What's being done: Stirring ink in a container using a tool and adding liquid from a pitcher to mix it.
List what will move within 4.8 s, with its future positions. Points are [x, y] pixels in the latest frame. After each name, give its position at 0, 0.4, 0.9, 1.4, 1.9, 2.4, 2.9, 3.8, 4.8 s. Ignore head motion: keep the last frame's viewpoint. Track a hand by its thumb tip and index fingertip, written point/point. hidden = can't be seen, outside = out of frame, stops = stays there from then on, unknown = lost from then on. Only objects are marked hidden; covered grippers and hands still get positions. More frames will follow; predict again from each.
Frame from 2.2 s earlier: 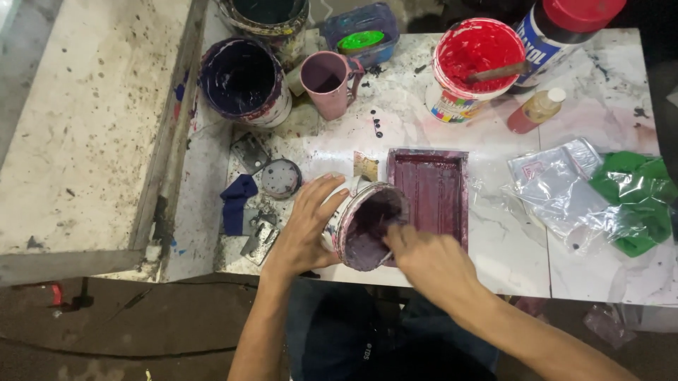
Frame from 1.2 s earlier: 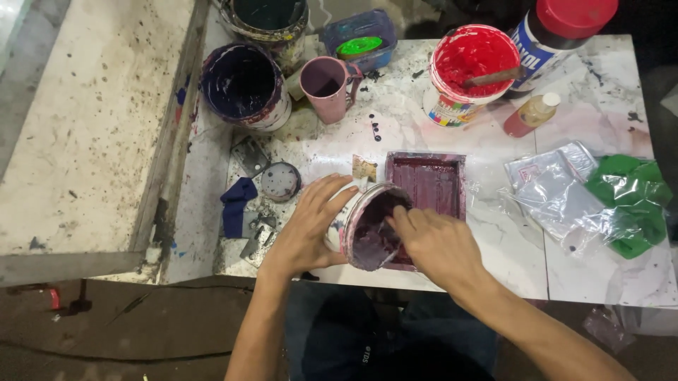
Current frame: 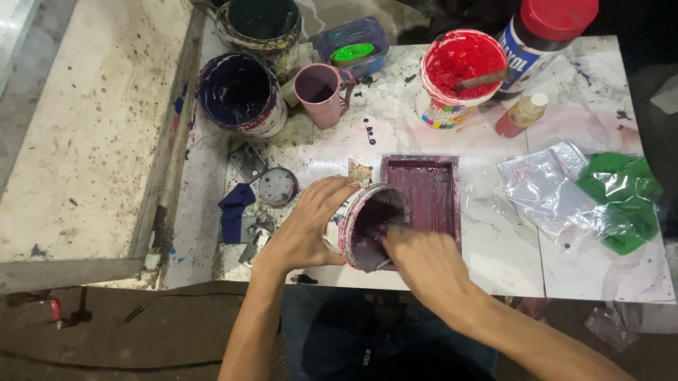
ink-stained stirring tool: [379, 233] [378, 243] [387, 219] [368, 251] [387, 227] [372, 248] [382, 234] [392, 227] [384, 227]
right hand: [384, 241]/[400, 243] [387, 252]/[400, 258] [393, 221]/[398, 220] [375, 257]/[382, 262] [390, 229]/[405, 245] [371, 253]/[378, 255] [388, 239]/[397, 249] [394, 236]/[407, 235] [389, 238]/[398, 232]

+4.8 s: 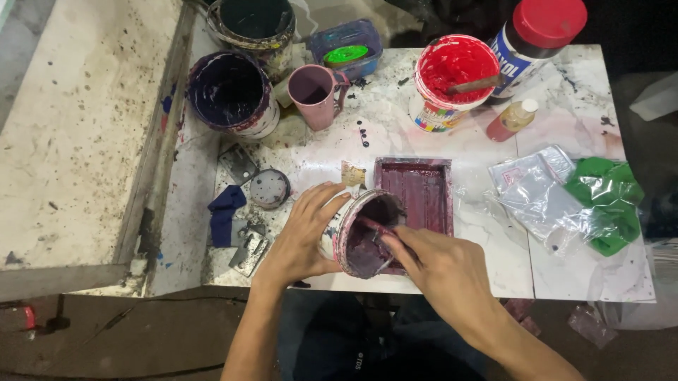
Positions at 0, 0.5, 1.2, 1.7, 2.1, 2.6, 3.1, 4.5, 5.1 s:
ink-stained stirring tool: [381, 231] [381, 232] [382, 236] [380, 233] [384, 231] [383, 236] [393, 244] [393, 244] [392, 231]
left hand: [358, 275]/[346, 197] [360, 277]/[351, 198] [358, 274]/[344, 200] [359, 272]/[347, 199] [360, 273]/[354, 198] [360, 270]/[352, 198] [360, 267]/[342, 196] [354, 272]/[331, 191] [363, 274]/[351, 201]
right hand: [387, 242]/[395, 236] [377, 242]/[387, 235] [387, 250]/[396, 238] [381, 241]/[393, 242] [384, 233]/[394, 241] [381, 240]/[397, 256] [497, 126]/[525, 110] [517, 150]/[545, 133] [407, 252]/[396, 246]

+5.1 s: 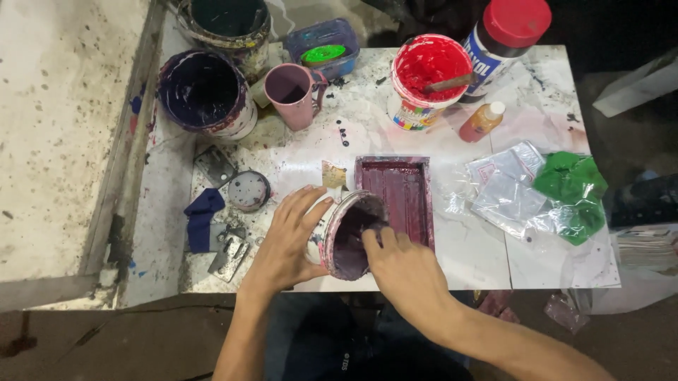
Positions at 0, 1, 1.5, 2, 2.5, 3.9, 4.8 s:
white tub of purple ink: [347, 233] [346, 229] [347, 229] [344, 226] [341, 227] [309, 218] [303, 221]
ink-stained stirring tool: [373, 230] [360, 246] [368, 223] [356, 241] [360, 231] [273, 225] [273, 225]
pink plastic pitcher: [291, 95] [291, 95] [291, 95] [291, 95] [291, 95] [291, 95] [307, 115]
left hand: [345, 274]/[330, 202] [343, 275]/[329, 196] [344, 275]/[328, 197] [343, 272]/[325, 193] [340, 272]/[323, 196] [320, 257]/[278, 190] [317, 261]/[272, 194]
right hand: [388, 250]/[377, 245] [361, 253]/[375, 262] [372, 238]/[380, 228] [357, 253]/[370, 260] [367, 243]/[372, 241] [374, 145]/[376, 116] [334, 140]/[342, 120]

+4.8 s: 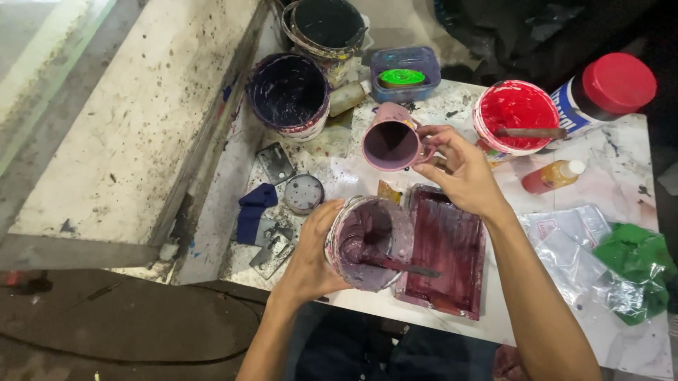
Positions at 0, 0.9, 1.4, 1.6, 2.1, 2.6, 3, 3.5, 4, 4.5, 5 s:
white tub of purple ink: [368, 241] [372, 231] [369, 232] [368, 232] [371, 239] [368, 248] [374, 248] [383, 249] stops
ink-stained stirring tool: [400, 266] [400, 266] [400, 266] [400, 266] [400, 266] [400, 266] [401, 272] [420, 270] [422, 277] [441, 265] [435, 268]
pink plastic pitcher: [392, 138] [400, 169] [395, 171] [393, 171] [408, 143] [394, 132] stops
left hand: [372, 283]/[345, 208] [379, 274]/[348, 197] [377, 271]/[345, 199] [376, 270]/[345, 198] [376, 279]/[345, 205] [368, 284]/[343, 220] [372, 275]/[349, 222] [379, 283]/[366, 219] [380, 285]/[375, 225] [378, 281]/[374, 224] [375, 278]/[373, 223]
right hand: [414, 167]/[427, 149] [429, 204]/[444, 184] [423, 216]/[438, 197] [423, 217]/[437, 201] [428, 150]/[434, 160] [428, 141]/[461, 122] [411, 289]/[411, 279] [425, 285]/[418, 276] [432, 300]/[413, 292] [428, 284]/[414, 272] [426, 297]/[412, 283]

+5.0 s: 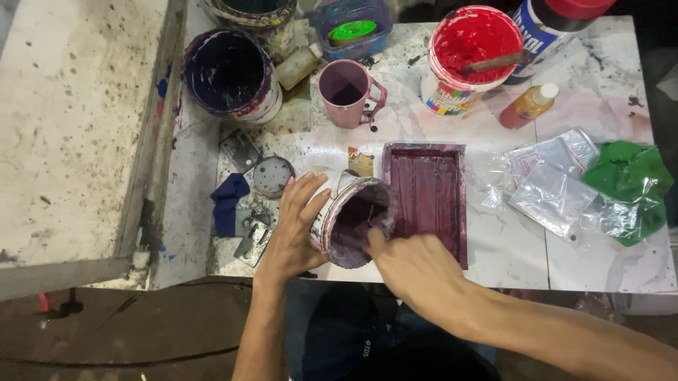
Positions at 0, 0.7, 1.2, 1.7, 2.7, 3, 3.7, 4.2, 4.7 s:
ink-stained stirring tool: [371, 231] [384, 211] [381, 216] [382, 218] [383, 217] [373, 228] [377, 240] [371, 231] [373, 230]
right hand: [403, 258]/[386, 246] [387, 223]/[401, 212] [394, 233]/[393, 224] [390, 237]/[392, 228] [412, 235]/[398, 206] [376, 239]/[393, 234] [383, 253]/[395, 250] [388, 248]/[405, 250] [387, 240]/[395, 225]

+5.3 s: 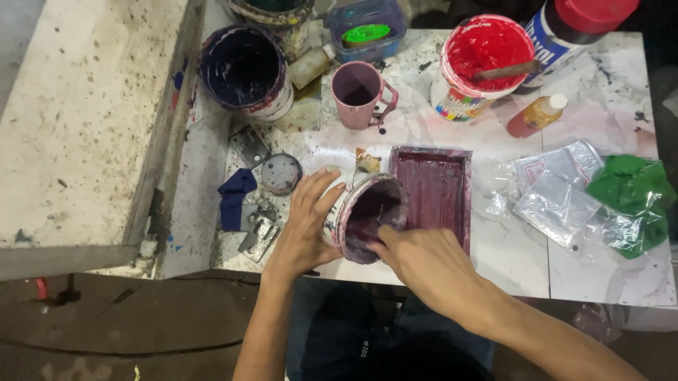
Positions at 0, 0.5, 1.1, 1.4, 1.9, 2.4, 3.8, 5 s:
ink-stained stirring tool: [372, 240] [378, 246] [380, 225] [386, 237] [385, 237] [384, 232] [390, 221] [383, 219]
right hand: [377, 244]/[392, 253] [383, 253]/[397, 261] [380, 233]/[396, 229] [388, 249]/[406, 245] [387, 251]/[405, 248] [390, 245]/[403, 233] [395, 232]/[411, 226] [396, 232]/[388, 217]

